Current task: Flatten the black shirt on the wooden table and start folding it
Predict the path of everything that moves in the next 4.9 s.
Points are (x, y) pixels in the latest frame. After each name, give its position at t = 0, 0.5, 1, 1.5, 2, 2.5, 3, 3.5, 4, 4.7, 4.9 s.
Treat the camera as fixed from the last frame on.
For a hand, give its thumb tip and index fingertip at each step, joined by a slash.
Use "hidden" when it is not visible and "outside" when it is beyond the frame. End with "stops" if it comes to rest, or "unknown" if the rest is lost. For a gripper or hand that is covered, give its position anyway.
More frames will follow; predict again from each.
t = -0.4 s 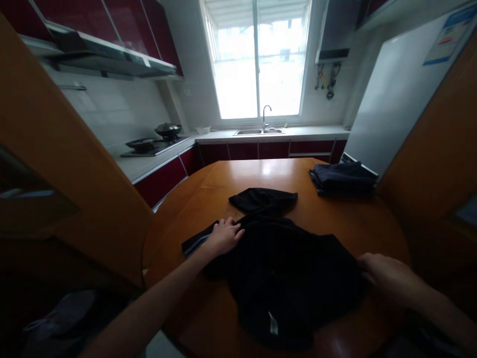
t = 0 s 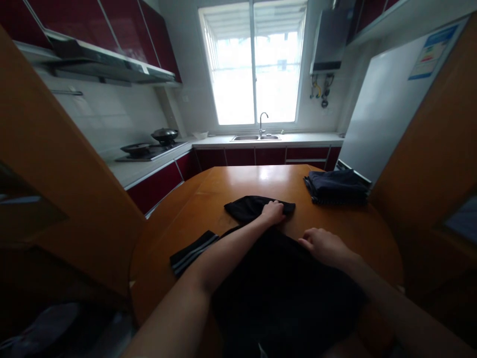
black polo shirt: (272, 264) (260, 266) (253, 260) (255, 264) (260, 260) (266, 249) (266, 244) (263, 240) (266, 238) (268, 242) (267, 243)
left hand: (286, 214)/(284, 207) (197, 203)/(195, 196) (199, 215)/(202, 209) (200, 215)/(202, 208) (209, 194)/(211, 183) (237, 191)/(238, 183) (187, 241)/(181, 240) (182, 238)/(174, 239) (207, 292)/(215, 272) (240, 339)/(249, 335) outside/(268, 323)
right hand: (301, 240)/(306, 246) (283, 218)/(284, 219) unknown

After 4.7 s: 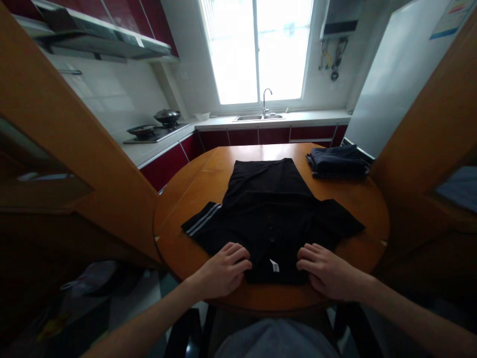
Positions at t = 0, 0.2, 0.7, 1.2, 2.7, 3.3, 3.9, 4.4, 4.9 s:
black polo shirt: (268, 211) (268, 211) (268, 211) (268, 211) (265, 199) (266, 196) (260, 182) (260, 186) (260, 216)
left hand: (245, 271)/(251, 269) (251, 293)/(266, 260) (244, 231)/(254, 218) (233, 166)/(230, 164) (230, 149)/(228, 149) (227, 144)/(226, 143) (238, 209)/(249, 199) (230, 219)/(233, 224) (220, 226)/(223, 229)
right hand: (310, 272)/(301, 272) (307, 271)/(296, 265) (302, 216)/(297, 216) (290, 161)/(290, 161) (289, 137)/(293, 142) (288, 131)/(293, 133) (287, 181)/(284, 181) (307, 216)/(304, 221) (303, 217)/(301, 218)

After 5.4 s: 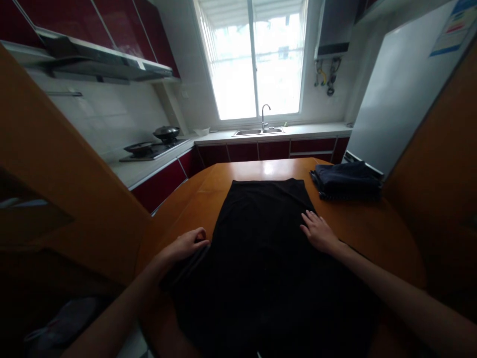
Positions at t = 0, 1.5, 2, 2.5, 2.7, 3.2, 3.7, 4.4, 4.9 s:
black polo shirt: (265, 254) hidden (262, 239) (261, 238) (261, 235) stops
left hand: (210, 238)/(208, 240) (253, 217)/(254, 208) (236, 189)/(232, 184) (237, 178)/(235, 175) (233, 177)/(232, 173) (226, 173)/(224, 174) (223, 172)/(222, 172) (245, 181)/(245, 175) (254, 190)/(253, 184)

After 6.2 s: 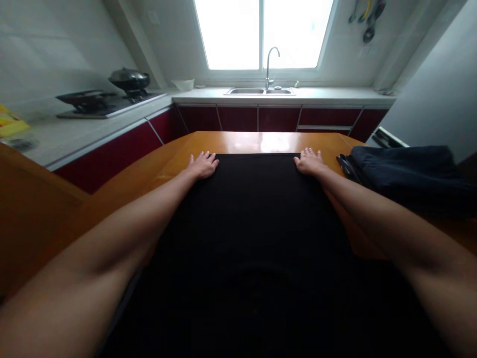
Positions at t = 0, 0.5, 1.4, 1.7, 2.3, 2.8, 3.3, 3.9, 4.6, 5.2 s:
left hand: (220, 159)/(216, 152) (219, 161)/(213, 154) outside/(257, 324) outside outside unknown
right hand: (294, 156)/(301, 149) (299, 158)/(306, 151) (296, 348)/(276, 292) outside outside unknown

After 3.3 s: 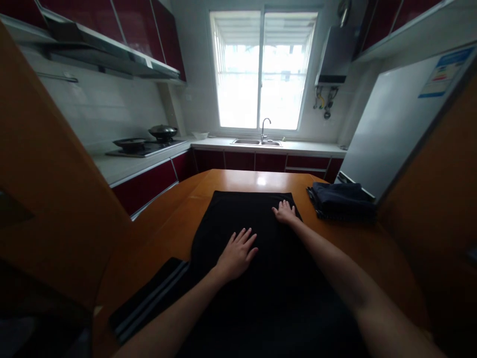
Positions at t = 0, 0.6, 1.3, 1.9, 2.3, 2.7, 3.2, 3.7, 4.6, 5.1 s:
black polo shirt: (257, 266) (257, 266) (257, 266) (257, 266) (257, 266) (254, 273) (254, 274) (255, 278) (252, 270) (259, 273)
right hand: (274, 208)/(282, 203) (261, 203)/(264, 195) (280, 206)/(284, 200) (278, 201)/(283, 196) (292, 227)/(289, 218) (351, 271)/(354, 276) (375, 288)/(372, 287) (287, 280)/(287, 254) (294, 201)/(294, 201) (295, 197)/(295, 197)

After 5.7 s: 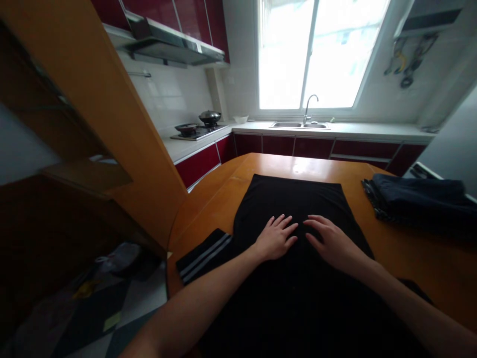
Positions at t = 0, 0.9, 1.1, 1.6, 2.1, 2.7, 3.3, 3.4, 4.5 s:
left hand: (298, 238)/(299, 224) (290, 230)/(280, 214) (283, 217)/(270, 205) (270, 184)/(261, 179) (347, 217)/(345, 205) (351, 209)/(345, 198) (350, 193)/(342, 184) (347, 187)/(341, 181) (270, 250)/(269, 231)
right hand: (307, 233)/(302, 223) (324, 261)/(321, 243) (322, 260)/(321, 241) (322, 262)/(319, 242) (327, 253)/(324, 235) (338, 244)/(352, 230) (336, 245)/(352, 229) (336, 244)/(352, 229) (334, 247)/(337, 228)

